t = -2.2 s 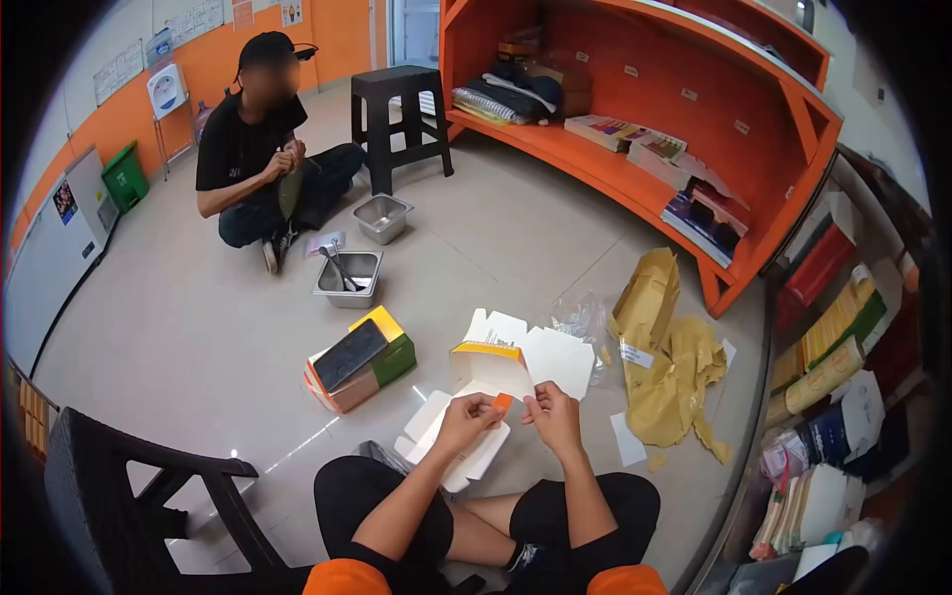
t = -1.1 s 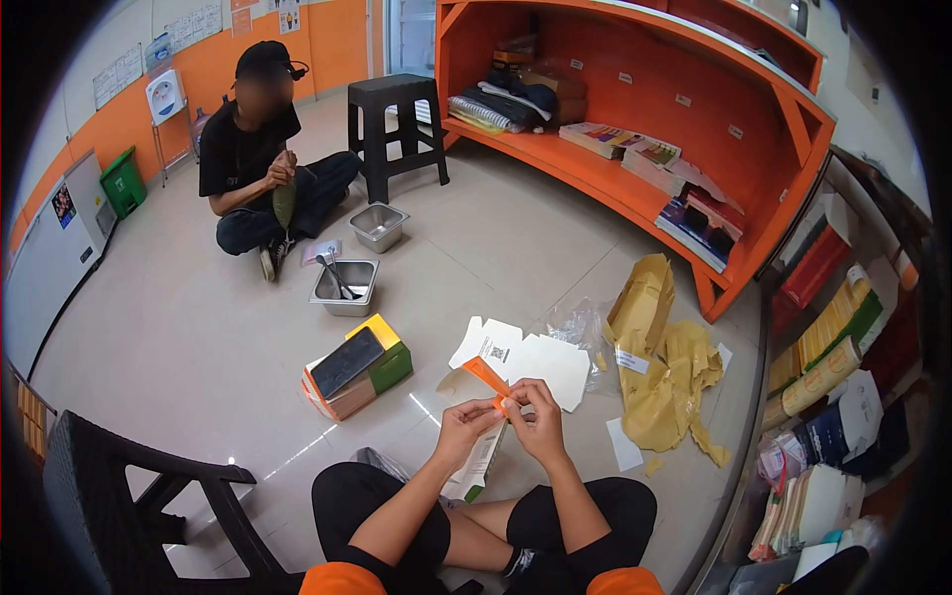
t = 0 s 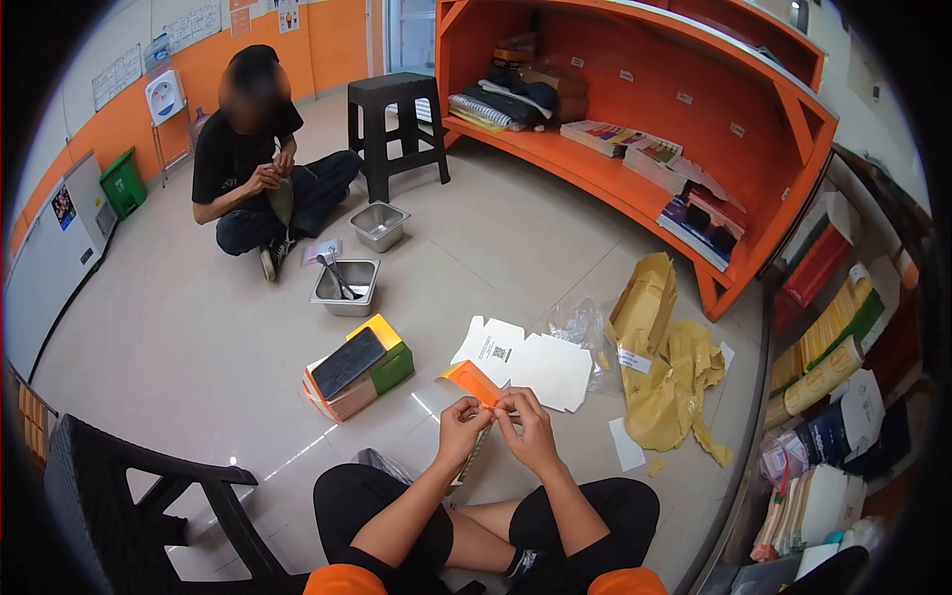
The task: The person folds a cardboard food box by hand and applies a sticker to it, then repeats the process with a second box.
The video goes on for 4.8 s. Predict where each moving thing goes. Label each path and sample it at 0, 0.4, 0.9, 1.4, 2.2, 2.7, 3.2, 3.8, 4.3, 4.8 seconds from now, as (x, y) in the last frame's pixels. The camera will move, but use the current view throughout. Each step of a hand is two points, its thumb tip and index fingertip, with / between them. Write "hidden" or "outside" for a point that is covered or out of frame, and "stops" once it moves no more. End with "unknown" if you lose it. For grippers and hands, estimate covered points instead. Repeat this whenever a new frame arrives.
printed cardboard food box: (473, 399) (480, 414) (468, 424) (476, 410) (498, 381) (514, 435) (512, 439) (492, 408) (487, 412) (482, 419)
left hand: (490, 410)/(489, 405) (500, 413)/(501, 403) (494, 408)/(492, 399) (431, 379)/(455, 373) (476, 395)/(477, 386) (431, 374)/(466, 387) (484, 417)/(494, 408) (466, 391)/(467, 396) (490, 405)/(491, 401) (496, 413)/(498, 405)
right hand: (500, 409)/(502, 405) (510, 401)/(512, 400) (513, 413)/(499, 404) (526, 432)/(528, 380) (521, 397)/(528, 384) (540, 394)/(545, 377) (545, 389)/(536, 404) (507, 412)/(509, 410) stops

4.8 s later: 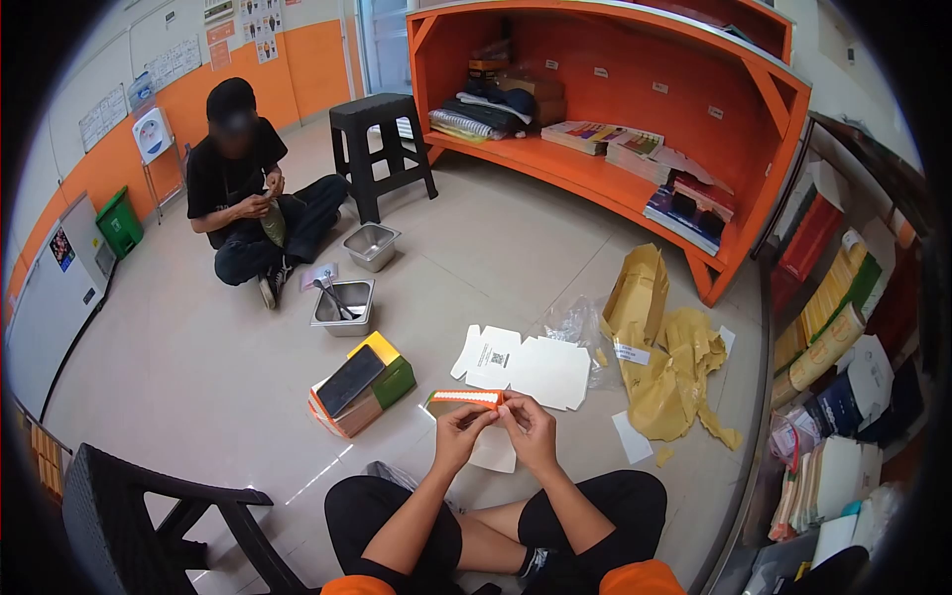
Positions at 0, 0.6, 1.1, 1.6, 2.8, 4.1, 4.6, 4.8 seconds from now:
printed cardboard food box: (479, 422) (469, 440) (474, 380) (491, 365) (457, 395) (465, 376) (470, 390) (454, 404)
left hand: (492, 415)/(494, 408) (495, 414)/(494, 405) (499, 424)/(499, 414) (504, 435)/(508, 418) (506, 427)/(507, 417) (489, 418)/(490, 410) stops
right hand: (503, 408)/(504, 406) (500, 410)/(501, 408) (529, 388)/(532, 372) (514, 407)/(526, 393) (510, 407)/(517, 407) (497, 417)/(504, 417) (504, 406)/(504, 406) (504, 403)/(504, 403)

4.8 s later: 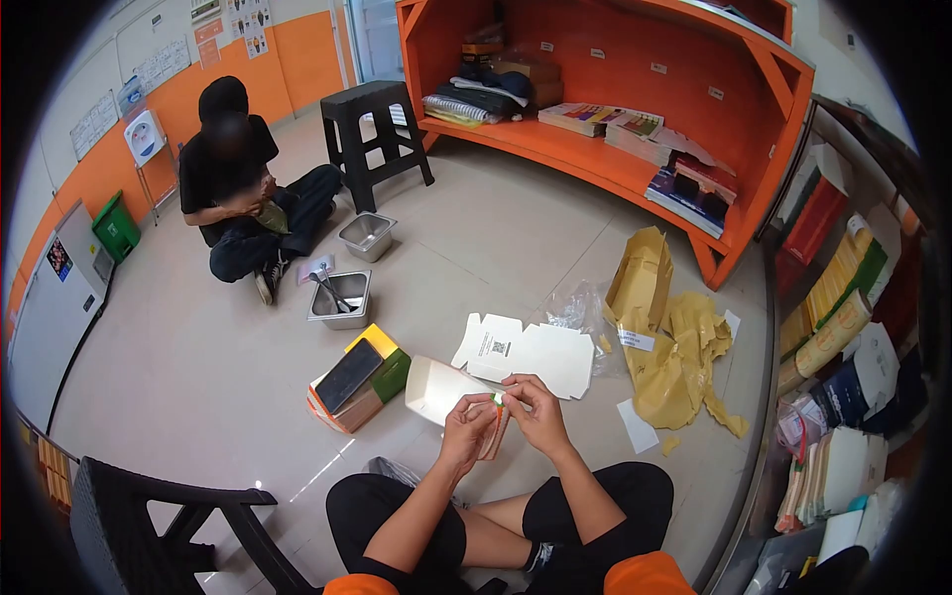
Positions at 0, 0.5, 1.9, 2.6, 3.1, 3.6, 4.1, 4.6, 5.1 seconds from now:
printed cardboard food box: (454, 399) (452, 427) (528, 405) (510, 392) (500, 428) (504, 426) (495, 439) (509, 421) (507, 419)
left hand: (492, 409)/(489, 397) (497, 410)/(490, 397) (487, 401)/(485, 398) (491, 408)/(490, 400) (486, 401)/(480, 391) (475, 399)/(471, 397) (500, 426)/(487, 376) (503, 429)/(475, 412) (510, 437)/(473, 409)
right hand: (505, 397)/(505, 396) (504, 399)/(504, 402) (502, 398)/(500, 392) (498, 400)/(497, 396) (496, 403)/(489, 389) (494, 406)/(486, 397) (497, 402)/(486, 406) (496, 410)/(499, 404) (492, 415)/(496, 410)

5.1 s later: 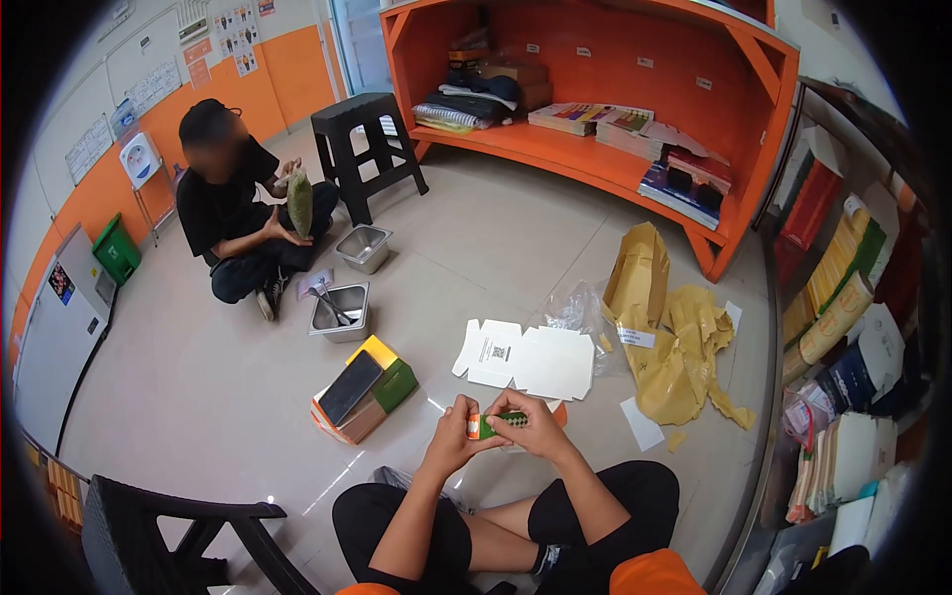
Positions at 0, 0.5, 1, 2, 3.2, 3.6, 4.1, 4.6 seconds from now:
printed cardboard food box: (506, 424) (502, 409) (460, 345) (425, 369) (424, 362) (426, 359) (427, 361) (424, 386)
left hand: (509, 441)/(472, 415) (484, 414)/(482, 412) (492, 416)/(493, 413) (488, 411)/(485, 398) (486, 405)/(485, 399) (484, 402)/(482, 396) (484, 406)/(480, 400) (476, 404)/(471, 394)
right hand: (490, 421)/(494, 415) (506, 398)/(515, 389) (502, 405)/(503, 403) (499, 404)/(501, 402) (496, 405)/(496, 401) (495, 403)/(495, 401) (492, 403)/(490, 399) (486, 410)/(481, 406)

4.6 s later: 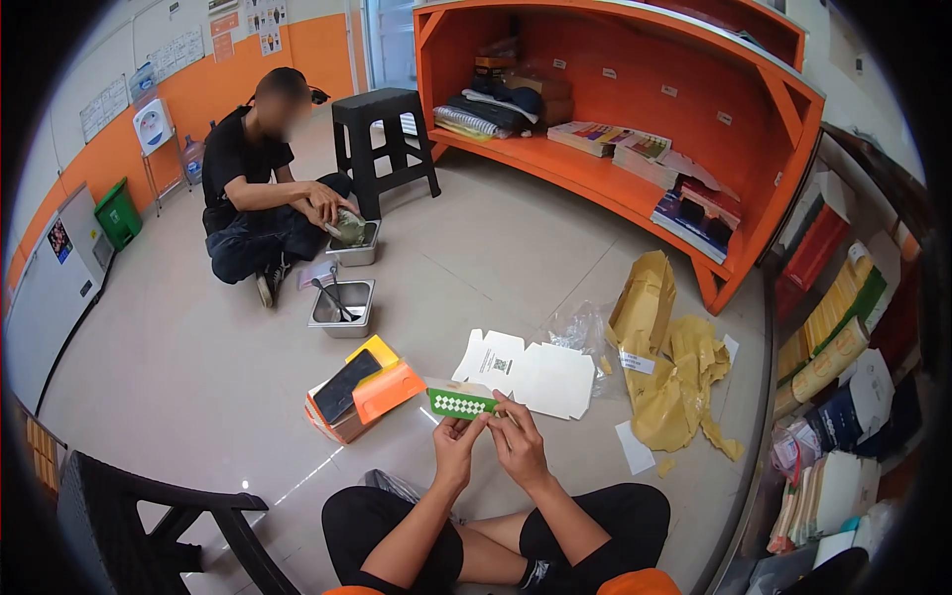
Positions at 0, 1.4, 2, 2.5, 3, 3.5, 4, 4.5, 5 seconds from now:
printed cardboard food box: (431, 394) (414, 392) (493, 460) (500, 455) (499, 472) (504, 469) (510, 428) (520, 413) (524, 404)
right hand: (492, 424)/(489, 420) (499, 416)/(499, 415) (506, 418)/(506, 401) (516, 412)/(517, 408) (508, 419)/(510, 413) (520, 411)/(519, 407) (495, 420)/(502, 413) (503, 412)/(507, 412) (501, 413)/(507, 413)

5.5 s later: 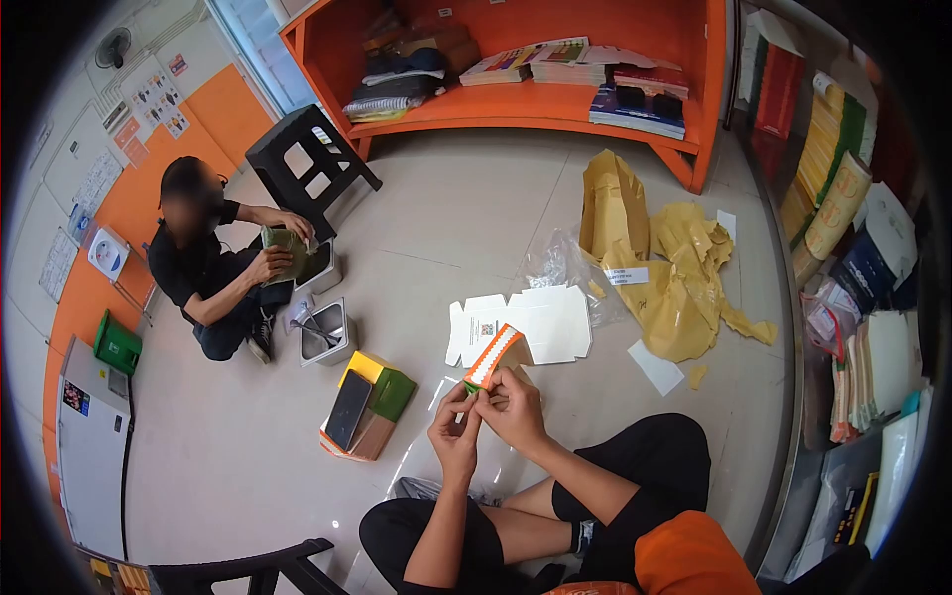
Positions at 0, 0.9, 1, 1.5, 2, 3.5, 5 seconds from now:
printed cardboard food box: (498, 369) (488, 394) (486, 398) (491, 416) (491, 410) (492, 396) (498, 393)
left hand: (480, 406)/(476, 404) (475, 402)/(472, 390) (473, 402)/(468, 392) (478, 402)/(465, 386) (479, 401)/(472, 392) (461, 404)/(459, 407) (464, 398)/(466, 391)

